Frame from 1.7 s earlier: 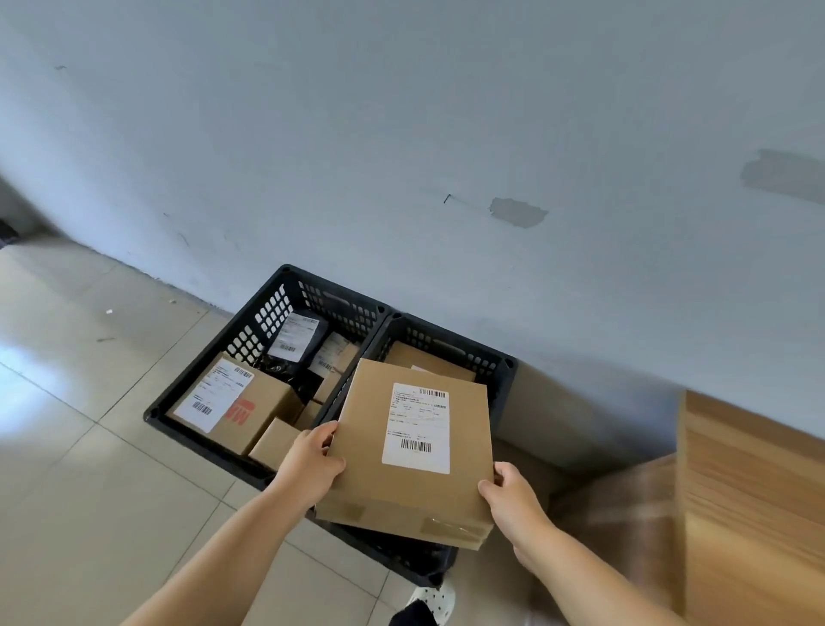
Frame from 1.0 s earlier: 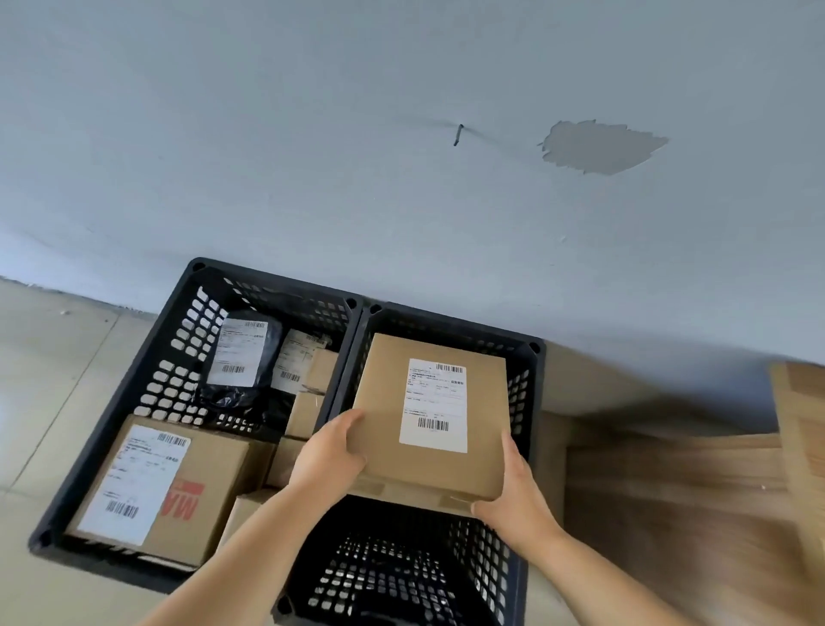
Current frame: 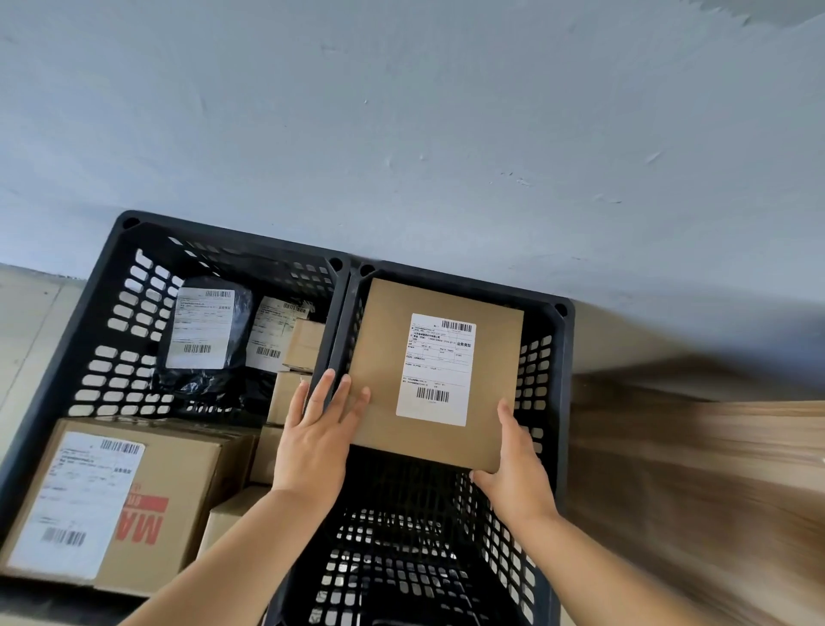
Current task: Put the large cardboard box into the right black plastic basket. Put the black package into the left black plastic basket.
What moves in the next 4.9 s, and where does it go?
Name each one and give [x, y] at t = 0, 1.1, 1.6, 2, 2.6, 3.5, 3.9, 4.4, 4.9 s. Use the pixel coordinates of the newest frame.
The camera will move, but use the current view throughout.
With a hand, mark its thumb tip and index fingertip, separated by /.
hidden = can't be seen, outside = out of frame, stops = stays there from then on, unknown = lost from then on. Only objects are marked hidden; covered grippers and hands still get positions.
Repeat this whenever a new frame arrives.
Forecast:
left hand: [326, 464]/[356, 398] [373, 482]/[402, 434] outside outside unknown
right hand: [471, 468]/[505, 395] [592, 589]/[569, 530] outside unknown

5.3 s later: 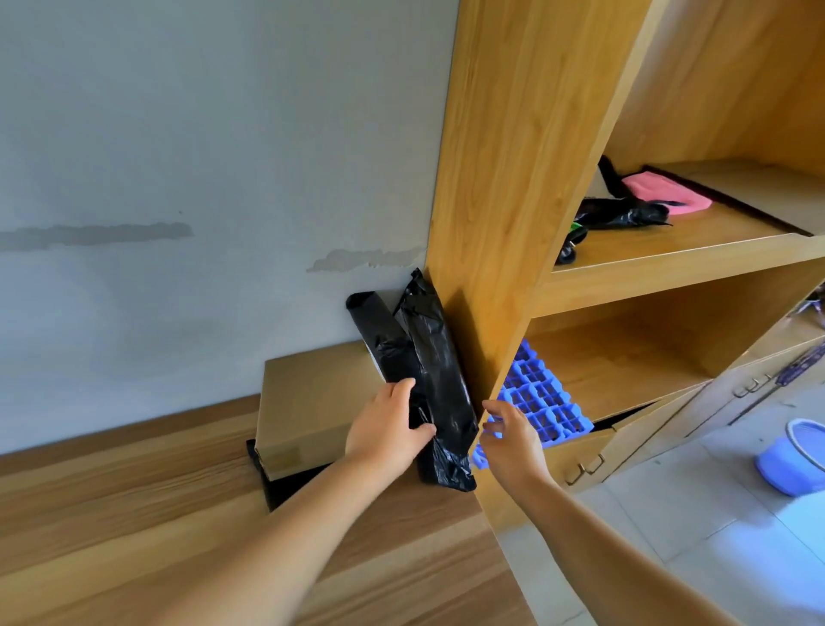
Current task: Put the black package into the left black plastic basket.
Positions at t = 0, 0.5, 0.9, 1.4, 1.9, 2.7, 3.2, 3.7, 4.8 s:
black plastic package with white label: [436, 361] [434, 360] [416, 367] [314, 307] [216, 173] [183, 105] [198, 145] [156, 134] outside
left hand: [438, 416]/[412, 370] [468, 402]/[412, 373] [423, 416]/[394, 388] [290, 366]/[250, 297] [150, 260]/[133, 155] outside/[15, 107] [5, 139]/[24, 125] [21, 189]/outside outside
right hand: [492, 433]/[485, 403] [513, 434]/[497, 418] [470, 415]/[471, 391] [371, 333]/[358, 313] [298, 227]/[256, 191] [268, 60]/[218, 76] [261, 84]/[216, 114] [203, 182]/[208, 123] [2, 348]/[19, 268]

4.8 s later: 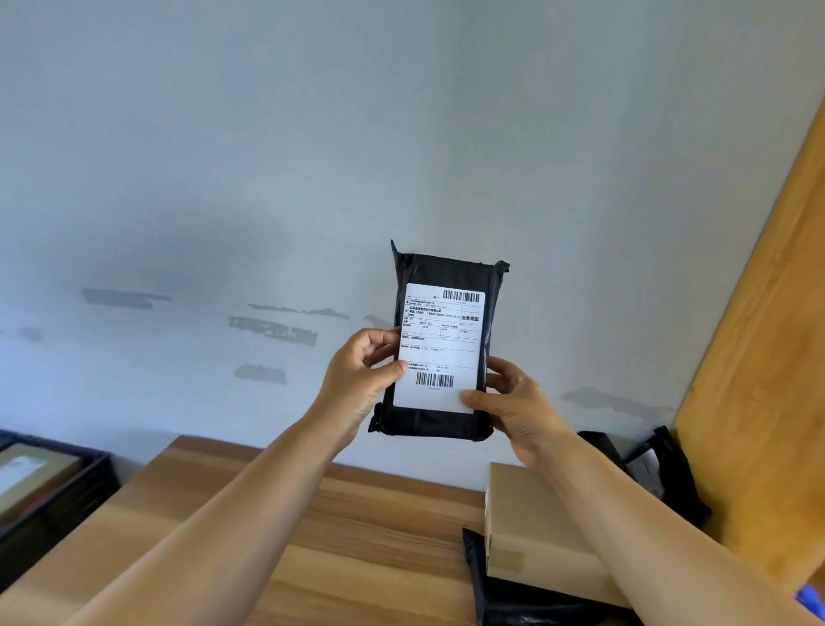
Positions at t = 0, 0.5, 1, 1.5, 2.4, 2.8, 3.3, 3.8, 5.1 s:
black plastic package with white label: [441, 345] [295, 422] outside outside outside outside outside outside outside
left hand: [402, 371]/[398, 347] [251, 464]/[244, 443] outside outside outside outside outside outside outside
right hand: [458, 401]/[470, 362] [324, 474]/[333, 424] outside/[4, 533] outside outside outside outside outside outside

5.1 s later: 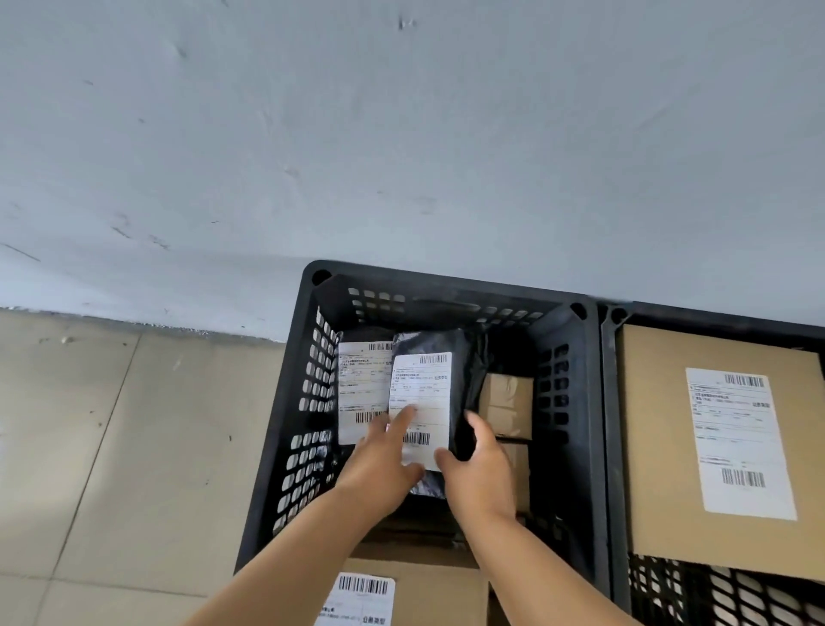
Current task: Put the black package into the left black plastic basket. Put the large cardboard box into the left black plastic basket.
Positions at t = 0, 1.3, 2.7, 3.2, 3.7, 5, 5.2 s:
left hand: [419, 460]/[412, 396] [355, 454]/[396, 384] [366, 441]/[380, 375] [386, 481]/[389, 467] outside/[384, 524] unknown
right hand: [442, 445]/[469, 406] [405, 460]/[426, 364] [453, 472]/[475, 382] [484, 486]/[494, 417] outside/[456, 546] unknown

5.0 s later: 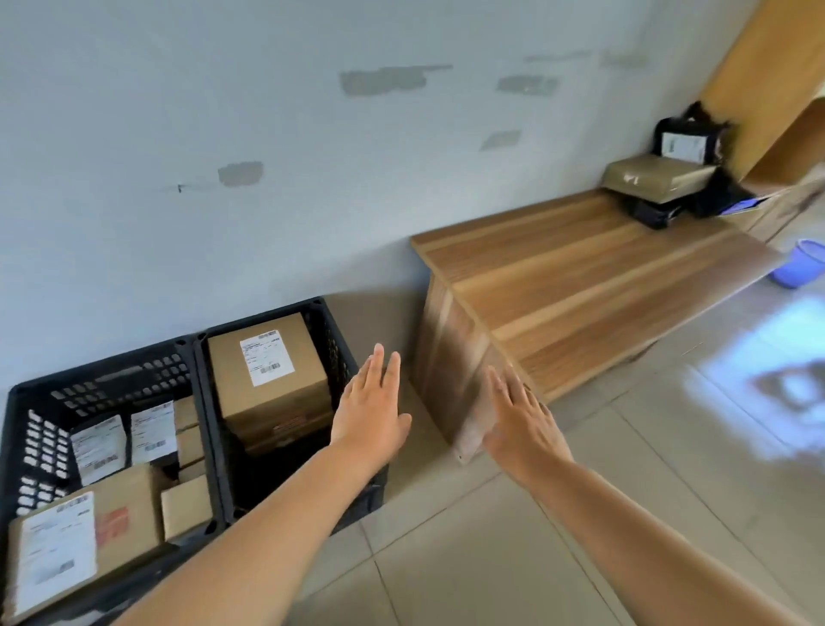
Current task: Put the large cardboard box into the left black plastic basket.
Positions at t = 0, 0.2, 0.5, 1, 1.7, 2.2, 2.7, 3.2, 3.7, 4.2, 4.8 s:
large square cardboard box with white label: [659, 178] [659, 178] [659, 178] [659, 178] [659, 178] [659, 178] [659, 178] [659, 178] [663, 178] [657, 175] [657, 138]
black plastic package with white label: [687, 142] [687, 142] [687, 142] [687, 142] [687, 142] [687, 142] [687, 142] [687, 142] [722, 129] [752, 125] outside
left hand: [410, 401]/[393, 339] [511, 378]/[487, 316] [593, 322]/[560, 271] [688, 217]/[650, 190] [746, 194]/[714, 181] [722, 186]/[694, 178] [718, 180]/[690, 176] [700, 160]/[681, 177] [696, 157]/[683, 174] [695, 149]/[673, 163] [713, 124]/[690, 128]
right hand: [492, 425]/[490, 354] [610, 401]/[620, 326] [703, 344]/[712, 276] [779, 245]/[781, 195] [819, 214]/[808, 181] [779, 189]/[767, 165] [758, 181]/[742, 164] [748, 163]/[735, 148] [755, 145]/[741, 136] [750, 147]/[740, 132] [747, 106]/[731, 116]

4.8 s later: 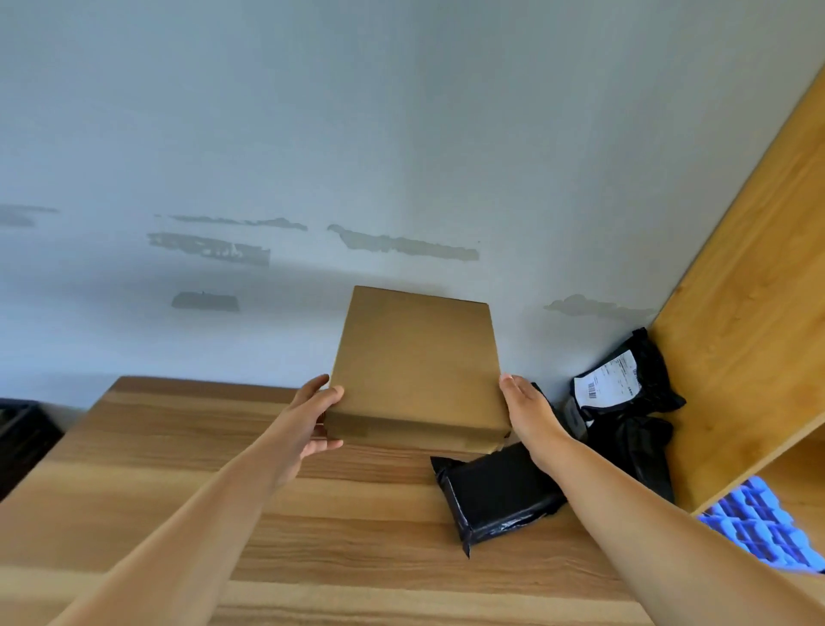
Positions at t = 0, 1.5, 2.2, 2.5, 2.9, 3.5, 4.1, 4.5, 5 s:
large square cardboard box with white label: [419, 368] [419, 257] [415, 256] [412, 260] [410, 242] [417, 209] [433, 270] [358, 330] outside
left hand: [341, 388]/[335, 378] [309, 278]/[319, 254] [298, 273]/[312, 238] [303, 289]/[316, 233] [320, 269]/[262, 255] [377, 273]/[348, 260] [373, 324]/[344, 279] [288, 395]/[252, 338] outside
right hand: [503, 375]/[494, 381] [516, 278]/[499, 266] [515, 257]/[503, 245] [504, 269]/[508, 246] [482, 276]/[492, 260] [482, 278]/[510, 268] [539, 280]/[534, 273] [449, 320]/[439, 321] [105, 425]/[94, 433]

